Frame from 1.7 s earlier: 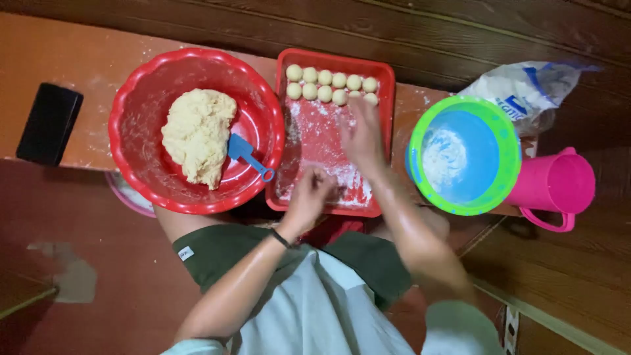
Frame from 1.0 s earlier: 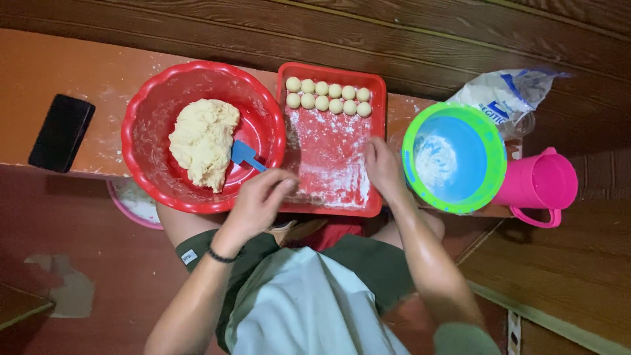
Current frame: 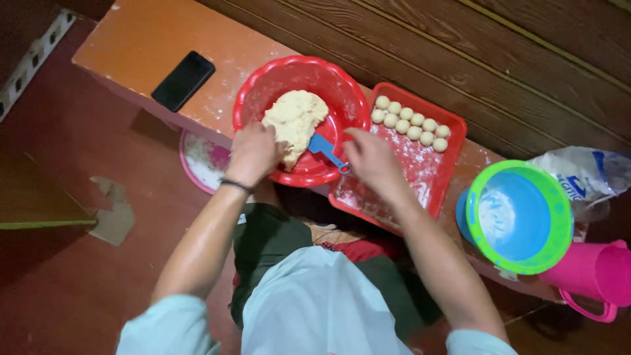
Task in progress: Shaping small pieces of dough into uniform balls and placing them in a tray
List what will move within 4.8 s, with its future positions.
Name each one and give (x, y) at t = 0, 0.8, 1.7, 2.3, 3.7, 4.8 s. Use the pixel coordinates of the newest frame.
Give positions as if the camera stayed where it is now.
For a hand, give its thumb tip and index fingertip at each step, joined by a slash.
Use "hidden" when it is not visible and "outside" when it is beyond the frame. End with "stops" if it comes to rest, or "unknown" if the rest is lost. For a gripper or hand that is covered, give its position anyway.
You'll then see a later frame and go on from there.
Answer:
blue plastic spatula: (325, 150) (324, 112) (331, 115) (311, 115) (311, 116) (298, 141)
small piece of dough: hidden hidden hidden hidden (247, 62) (225, 158)
large lump of dough: (295, 122) (286, 126) (289, 129) (286, 137) (270, 131) (270, 131)
left hand: (284, 147)/(269, 139) (302, 119)/(284, 82) (290, 99)/(285, 96) (287, 111)/(284, 101) (249, 59)/(251, 24) (215, 132)/(226, 135)
right hand: (348, 146)/(347, 134) (326, 140)/(331, 121) (328, 140)/(335, 123) (317, 133)/(310, 135) (319, 134)/(313, 111) (334, 132)/(328, 116)

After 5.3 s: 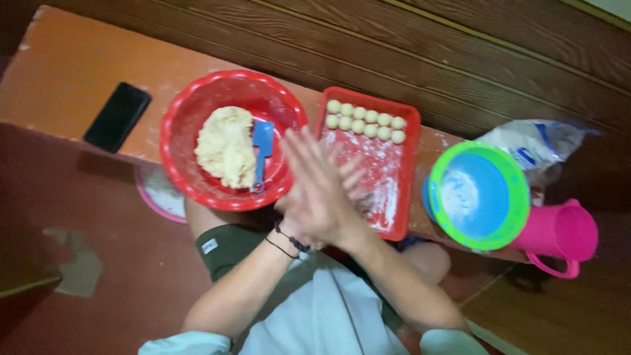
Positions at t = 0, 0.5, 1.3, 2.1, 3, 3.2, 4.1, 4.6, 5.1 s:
small piece of dough: hidden hidden (379, 202) (369, 210) (368, 210) (366, 209) (379, 194) (365, 205) (367, 208)
left hand: (297, 160)/(338, 143) (368, 187)/(379, 189) (385, 214)/(383, 193) (367, 211)/(368, 203) (355, 212)/(362, 199) (350, 209)/(355, 199) (363, 226)/(376, 199) (370, 210)/(368, 203) (368, 220)/(369, 199)
right hand: (273, 206)/(279, 143) (377, 190)/(365, 175) (381, 213)/(382, 199) (372, 222)/(371, 203) (380, 219)/(377, 205) (384, 219)/(381, 204) (371, 207)/(385, 190) (367, 217)/(372, 201) (379, 213)/(377, 201)

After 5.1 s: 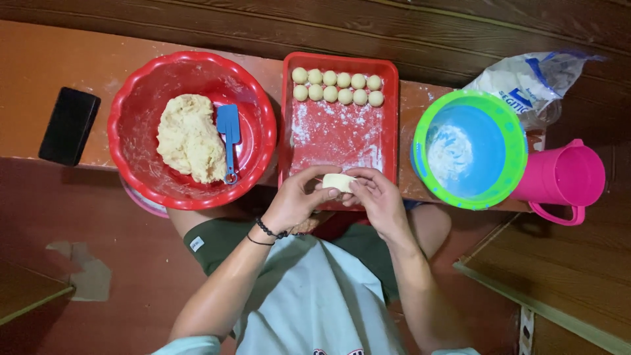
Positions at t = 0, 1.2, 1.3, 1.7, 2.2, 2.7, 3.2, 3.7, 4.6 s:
small piece of dough: (338, 182) (344, 192) (348, 187) (349, 179) (342, 185) (308, 173) hidden hidden hidden
left hand: (338, 196)/(338, 172) (330, 188)/(330, 187) (332, 199)/(335, 192) (339, 189)/(337, 186) (343, 189)/(344, 189) (294, 135)/(309, 159) (301, 158)/(346, 138) (323, 199)/(340, 192) (354, 176)/(360, 163)
right hand: (353, 185)/(349, 172) (361, 195)/(357, 180) (367, 188)/(364, 174) (359, 182)/(362, 171) (362, 192)/(367, 162) (314, 206)/(319, 168) (297, 182)/(300, 136) (300, 196)/(295, 170) (354, 160)/(348, 140)

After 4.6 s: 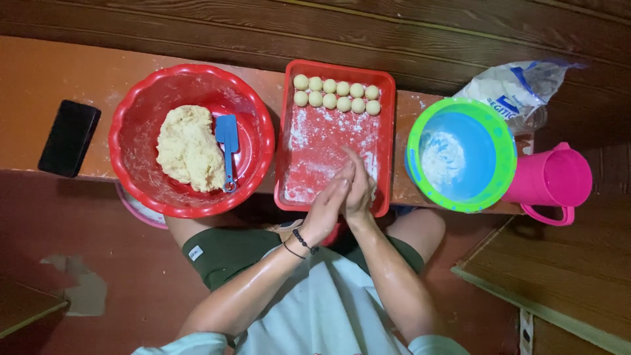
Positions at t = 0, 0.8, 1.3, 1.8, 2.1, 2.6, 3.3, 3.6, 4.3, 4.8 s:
small piece of dough: hidden (328, 211) (334, 201) (339, 193) (342, 188) (338, 171) (330, 175) (335, 184) (339, 195) (339, 187)
left hand: (350, 181)/(356, 169) (338, 200)/(337, 154) (282, 146)/(317, 126) (336, 178)/(353, 168) (334, 175)/(345, 163) (324, 166)/(345, 168) (330, 173)/(328, 164) (333, 183)/(333, 174) (348, 207)/(346, 187) (338, 192)/(336, 183)
right hand: (350, 167)/(343, 148) (328, 164)/(325, 129) (293, 219)/(300, 157) (349, 149)/(342, 129) (377, 131)/(356, 119) (323, 167)/(321, 149) (341, 178)/(334, 166) (338, 191)/(340, 171) (347, 198)/(345, 174) (345, 191)/(343, 178)

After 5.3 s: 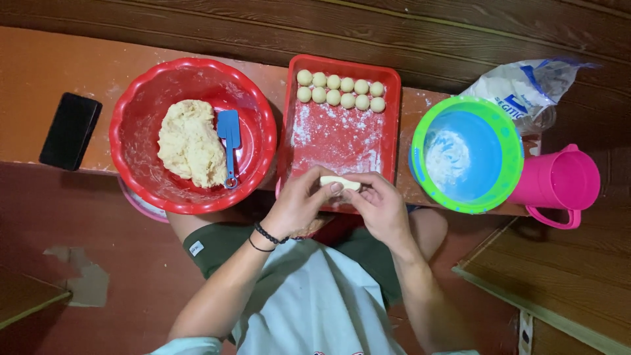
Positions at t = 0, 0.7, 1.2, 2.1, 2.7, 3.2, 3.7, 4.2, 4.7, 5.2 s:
small piece of dough: (340, 182) (339, 186) (347, 185) (345, 182) (340, 188) (340, 182) (337, 182) (341, 190) (340, 196) (339, 196)
left hand: (338, 190)/(338, 183) (340, 196)/(337, 176) (338, 196)/(338, 193) (349, 192)/(350, 182) (340, 194)/(339, 182) (337, 191)/(335, 175) (333, 189)/(334, 177) (343, 194)/(342, 175) (341, 205)/(340, 187) (331, 200)/(330, 189)
right hand: (340, 196)/(342, 179) (347, 195)/(340, 177) (366, 186)/(363, 171) (359, 188)/(365, 162) (343, 200)/(344, 179) (341, 187)/(342, 168) (340, 188)/(341, 172) (350, 204)/(345, 188) (341, 205)/(343, 187) (353, 198)/(352, 185)

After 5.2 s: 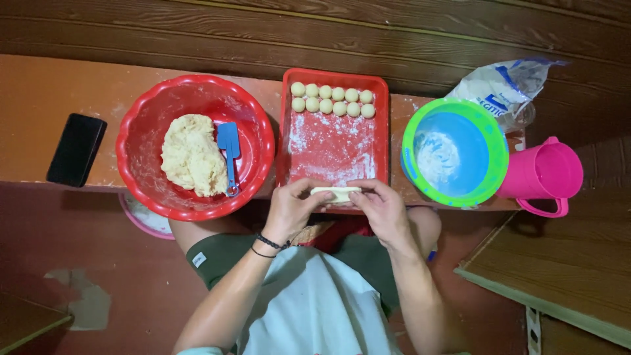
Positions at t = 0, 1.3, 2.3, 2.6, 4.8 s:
small piece of dough: (336, 193) (330, 184) (338, 189) (339, 194) (318, 197)
left hand: (329, 197)/(327, 186) (332, 196)/(330, 182) (341, 202)/(334, 184) (341, 204)/(335, 190) (321, 201)/(320, 189)

